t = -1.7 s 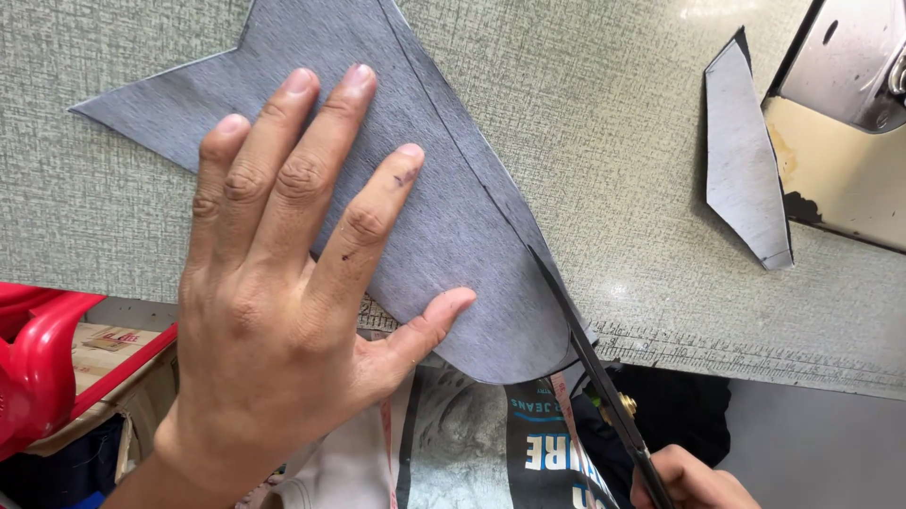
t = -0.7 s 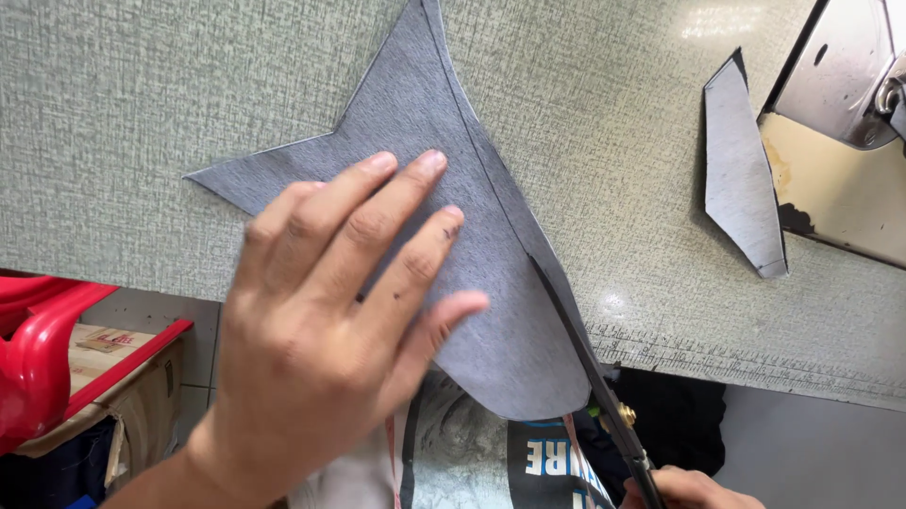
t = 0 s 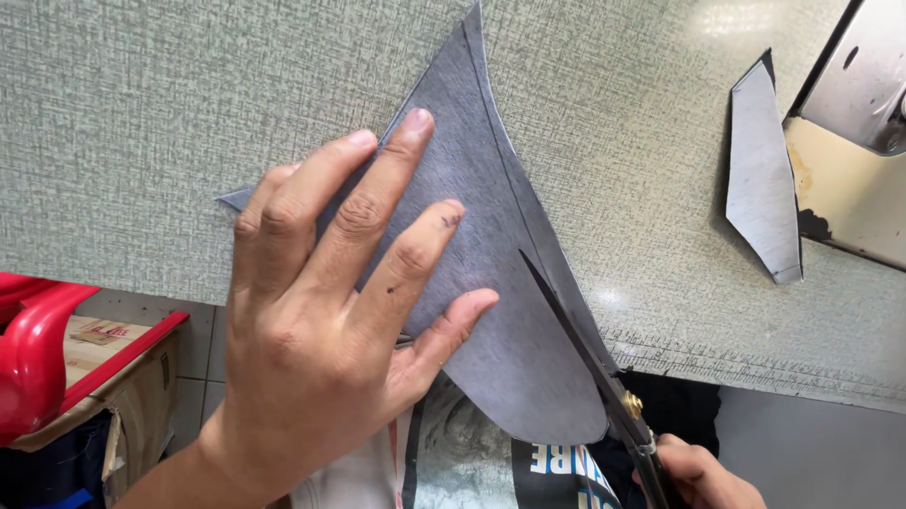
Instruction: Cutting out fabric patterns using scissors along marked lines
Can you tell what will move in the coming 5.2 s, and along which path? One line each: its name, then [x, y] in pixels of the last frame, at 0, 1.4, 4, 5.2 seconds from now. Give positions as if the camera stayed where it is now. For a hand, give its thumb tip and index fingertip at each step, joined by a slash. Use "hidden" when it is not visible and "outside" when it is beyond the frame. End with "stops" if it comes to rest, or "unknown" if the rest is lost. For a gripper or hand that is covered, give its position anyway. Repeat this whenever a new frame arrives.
black tailor's scissors: [623, 403] [546, 364] hidden [899, 228]
pointed grey fabric piece: [460, 254] [484, 237] [497, 239] outside
left hand: [499, 286]/[448, 214] [519, 278]/[471, 207] [538, 289]/[486, 209] outside
right hand: [639, 491]/[634, 477] [565, 472]/[558, 434] unknown

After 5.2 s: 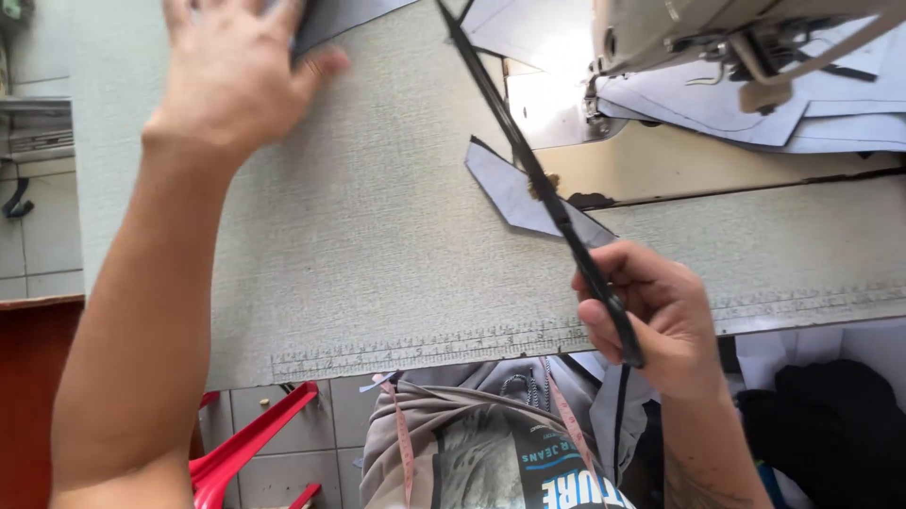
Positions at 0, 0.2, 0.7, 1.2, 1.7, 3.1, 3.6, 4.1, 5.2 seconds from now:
black tailor's scissors: [544, 191] [536, 196] [534, 196] [533, 202] [538, 203] [614, 423] [611, 413] [601, 409] [597, 409]
pointed grey fabric piece: [333, 17] [299, 37] [299, 37] [299, 37] [299, 37] hidden hidden hidden hidden
long tapered grey fabric piece: [521, 28] [521, 28] [521, 28] [518, 27] [450, 137] [260, 297] [263, 294] [268, 292] [299, 300]
left hand: [365, 63]/outside [434, 73]/outside [482, 200]/[470, 131] [519, 134]/[519, 71] [494, 262]/[483, 212] [381, 299]/[363, 264] [391, 305]/[364, 265] [390, 308]/[370, 267] [429, 329]/[388, 296]
right hand: [580, 308]/[580, 286] [580, 307]/[580, 290] [585, 311]/[582, 291] [582, 315]/[580, 297] [595, 324]/[584, 294] [639, 502]/[650, 508] [648, 499]/[637, 492] [639, 499]/[632, 488] [631, 490]/[652, 505]

